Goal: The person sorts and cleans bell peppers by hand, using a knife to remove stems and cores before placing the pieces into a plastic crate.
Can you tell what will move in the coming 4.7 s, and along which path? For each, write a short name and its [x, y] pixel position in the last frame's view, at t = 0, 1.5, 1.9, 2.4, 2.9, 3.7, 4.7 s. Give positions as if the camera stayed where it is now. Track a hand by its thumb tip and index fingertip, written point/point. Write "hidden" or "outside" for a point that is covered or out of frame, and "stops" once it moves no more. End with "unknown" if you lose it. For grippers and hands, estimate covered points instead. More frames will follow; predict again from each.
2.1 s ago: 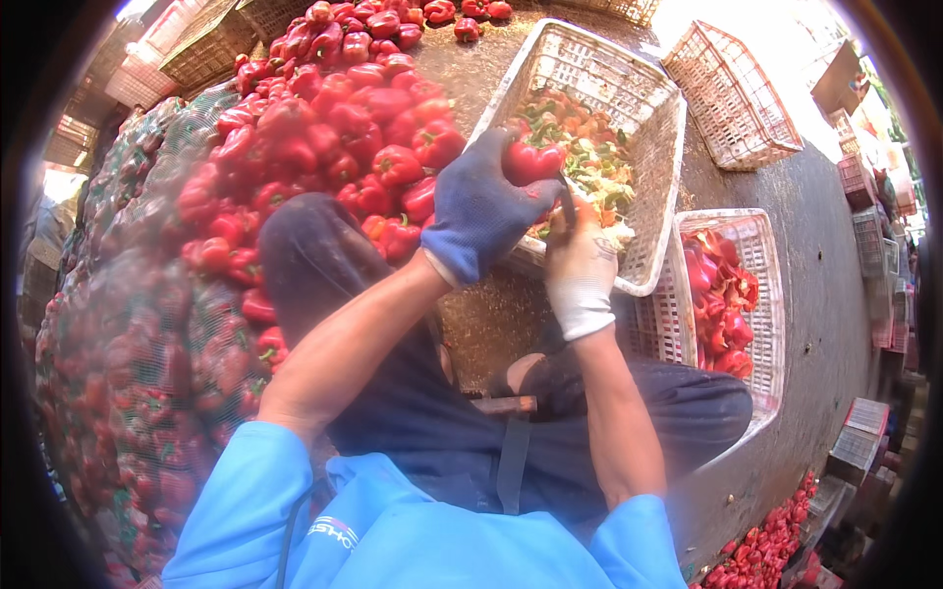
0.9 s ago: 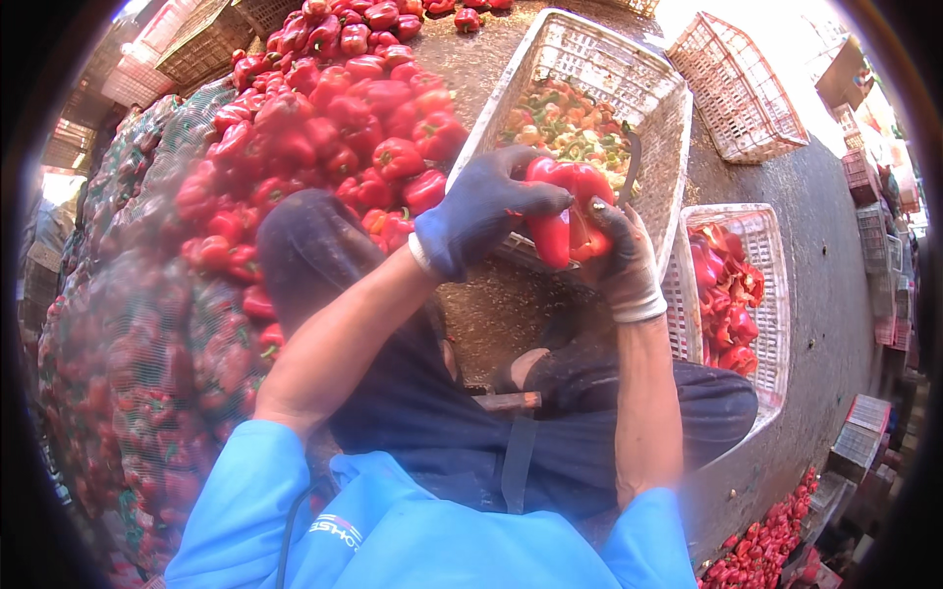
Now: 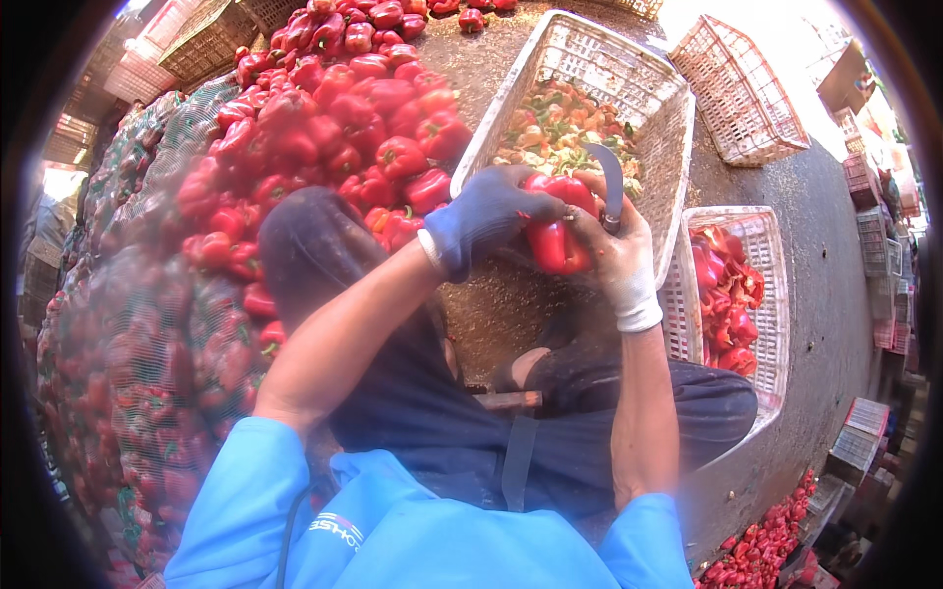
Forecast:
curved knife: [611, 184] [614, 167] [640, 167] [681, 174] [633, 170] [801, 309] [644, 200]
red bell pepper: [560, 224] [566, 185] [582, 198] [545, 182] [547, 191] [772, 252] hidden
left hand: [564, 204]/[559, 199] [558, 213]/[557, 159] [568, 225]/[575, 170] [541, 170]/[535, 145] [540, 167]/[553, 149] [773, 279]/[781, 249] [271, 258]/[266, 268]
right hand: [565, 222]/[575, 178] [585, 182]/[585, 179] [578, 213]/[576, 206] [633, 181]/[632, 173] [585, 203]/[590, 197] [771, 323]/[783, 309] [656, 189]/[653, 171]

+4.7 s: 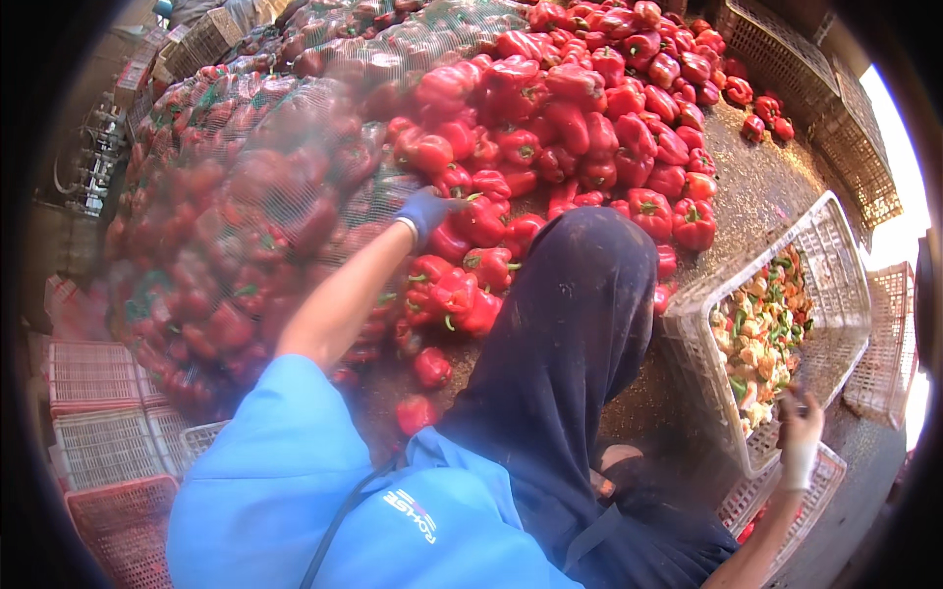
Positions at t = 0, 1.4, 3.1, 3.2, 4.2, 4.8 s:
curved knife: [788, 395] [811, 322] [789, 378] [788, 378] [794, 373] [780, 364]
red bell pepper: [477, 221] [628, 100] [764, 355] [764, 352] [770, 346] [778, 335]
left hand: [468, 200]/[452, 202] [583, 63]/[604, 61] [784, 364]/[787, 308] [779, 362]/[785, 303] [778, 357]/[783, 294] [780, 354]/[793, 311]
right hand: [801, 394]/[807, 378] [783, 319]/[792, 297] [751, 386]/[750, 377] [752, 384]/[751, 376] [754, 384]/[767, 365] [754, 374]/[765, 363]

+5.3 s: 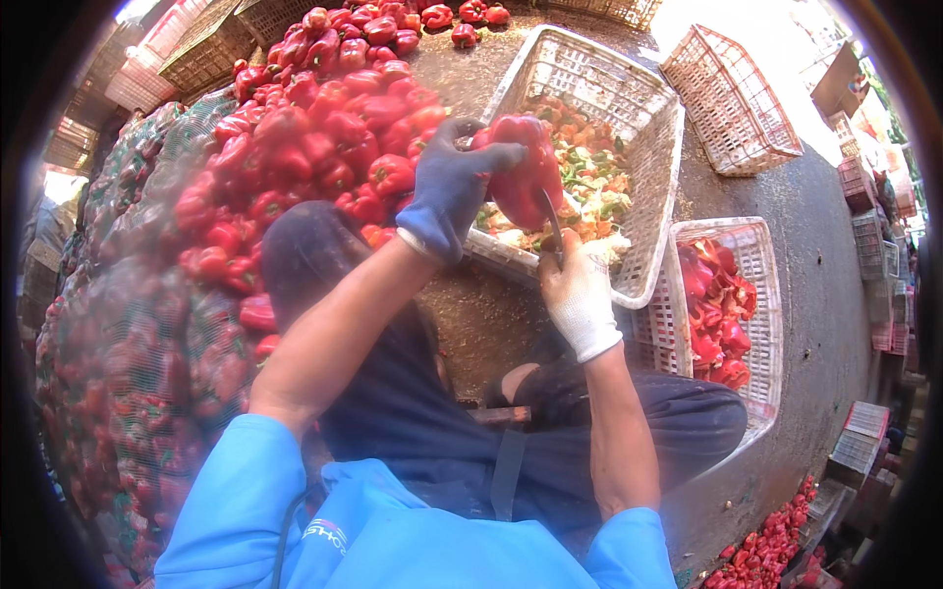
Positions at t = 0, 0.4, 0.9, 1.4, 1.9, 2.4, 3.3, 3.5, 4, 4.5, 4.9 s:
curved knife: [554, 224] [557, 227] [575, 224] [611, 178] [686, 195] [803, 274] [610, 191] [609, 186] [606, 201] [616, 193] [616, 195]
red bell pepper: [523, 171] [519, 167] [495, 142] [544, 189] [532, 230] [534, 203] [562, 225] [561, 227] [561, 245] [564, 236] [570, 231]
left hand: [518, 145]/[491, 129] [503, 138]/[489, 131] [469, 105]/[488, 113] [546, 171]/[533, 152] [539, 193]/[564, 192] [535, 177]/[551, 157] [557, 250]/[568, 180] [547, 246]/[573, 185] [564, 258]/[567, 219] [563, 242]/[561, 213] [552, 223]/[544, 214]
right hand: [553, 250]/[554, 237] [551, 240]/[555, 226] [569, 250]/[580, 234] [565, 211]/[569, 193] [656, 233]/[651, 216] [772, 287]/[780, 278] [598, 212]/[585, 230] [585, 204]/[575, 228] [572, 235]/[566, 233] [564, 227]/[573, 220] [566, 222]/[580, 211]

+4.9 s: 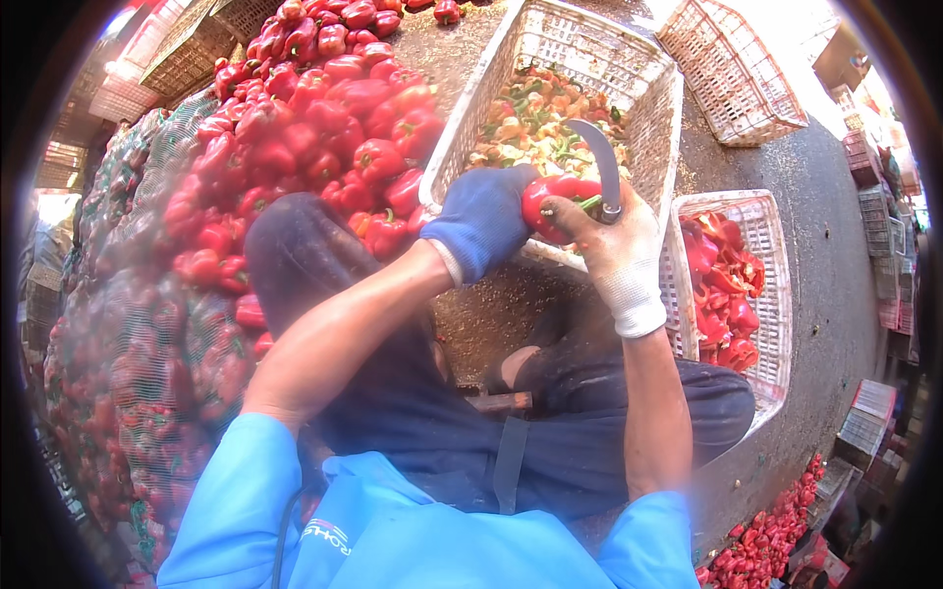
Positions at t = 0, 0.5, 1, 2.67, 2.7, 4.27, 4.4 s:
curved knife: [607, 168] [637, 162] [643, 165] hidden hidden [653, 165] [653, 151]
red bell pepper: [560, 208] [568, 202] [578, 199] [731, 248] [727, 257] hidden hidden
left hand: [540, 201]/[531, 191] [546, 195]/[542, 189] [543, 184]/[544, 185] [701, 143]/[657, 123] [680, 140]/[637, 126] [604, 189]/[604, 186] [611, 182]/[609, 174]
right hand: [553, 199]/[569, 186] [546, 232]/[557, 199] [585, 196]/[577, 178] [630, 176]/[610, 184] [628, 180]/[609, 185] [611, 190]/[612, 185] [616, 197]/[619, 191]

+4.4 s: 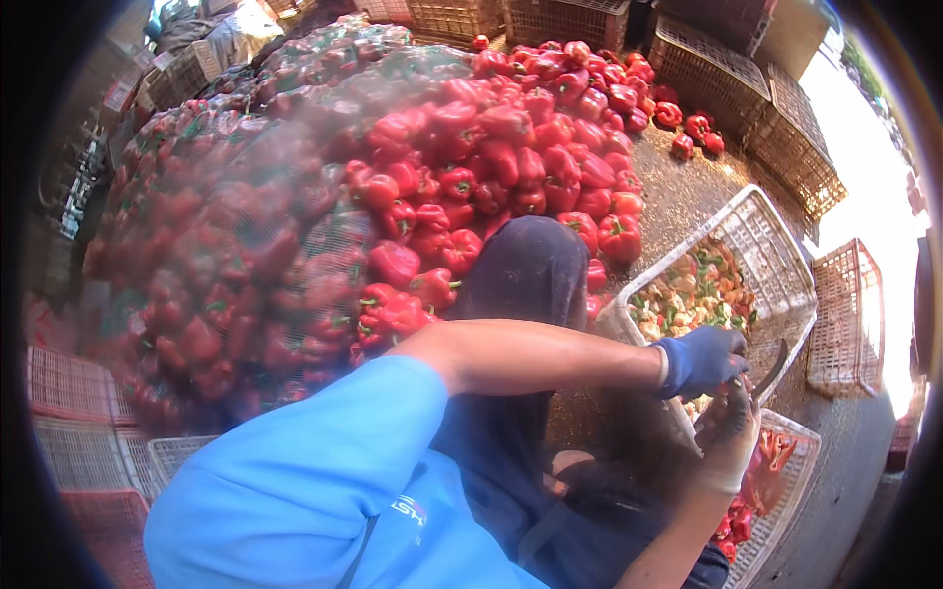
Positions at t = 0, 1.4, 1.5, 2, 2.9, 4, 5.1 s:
curved knife: [772, 368] [775, 402] [779, 421] [775, 429] [757, 346] [669, 355] [772, 340]
red bell pepper: [393, 264] hidden hidden [412, 226] [730, 359] [708, 294] [709, 350]
left hand: [738, 375]/[738, 367] [409, 271]/[413, 265] [402, 274]/[418, 259] [416, 232]/[403, 187] [716, 318]/[727, 295] [709, 286]/[699, 243] [714, 349]/[720, 298]
right hand: [729, 386]/[732, 383] [756, 426]/[761, 419] [753, 430]/[758, 424] [751, 428]/[750, 418] [739, 351]/[714, 333] [658, 378]/[678, 361] [716, 364]/[734, 340]

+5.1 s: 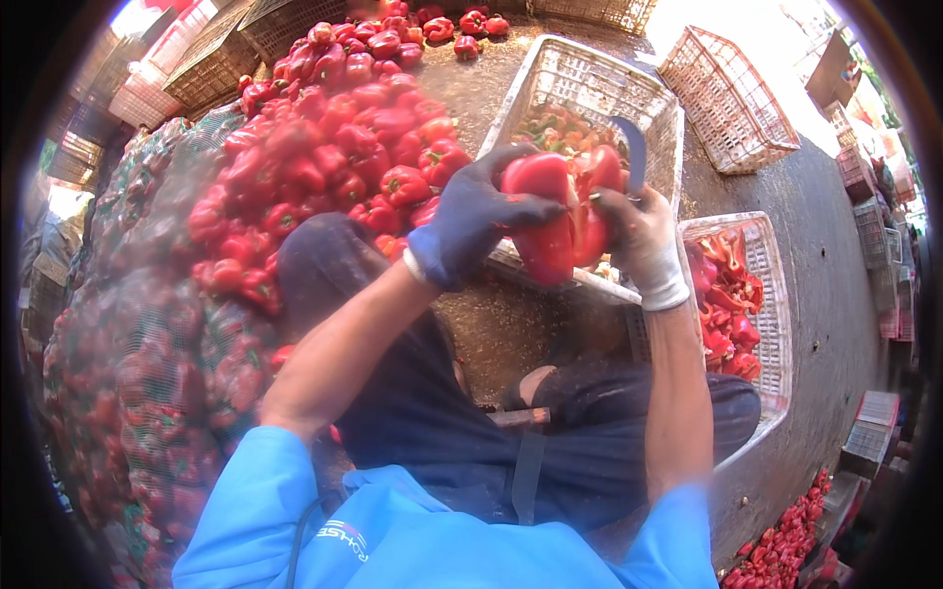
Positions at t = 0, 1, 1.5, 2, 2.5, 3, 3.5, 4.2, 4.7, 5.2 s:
curved knife: [635, 156] [606, 168] [611, 166] [618, 173] [641, 152] [654, 171] [611, 203] hidden hidden [634, 170]
red bell pepper: [560, 211] [576, 215] [577, 221] [575, 209] [550, 198] [535, 187] [541, 217] [731, 231] hidden hidden
left hand: [559, 207]/[543, 154] [571, 243]/[588, 180] [568, 244]/[564, 187] [559, 227]/[563, 180] [542, 209]/[537, 182] [511, 173]/[515, 166] [524, 213]/[527, 218] [743, 277]/[734, 262] [325, 153]/[323, 150] [329, 333]/[326, 299]
right hand: [591, 214]/[596, 181] [582, 194]/[580, 192] [590, 197]/[578, 196] [605, 204]/[598, 204] [607, 197]/[607, 176] [618, 179]/[617, 176] [570, 242]/[577, 243] [771, 313]/[788, 304] [776, 285]/[770, 273] [635, 201]/[630, 189]

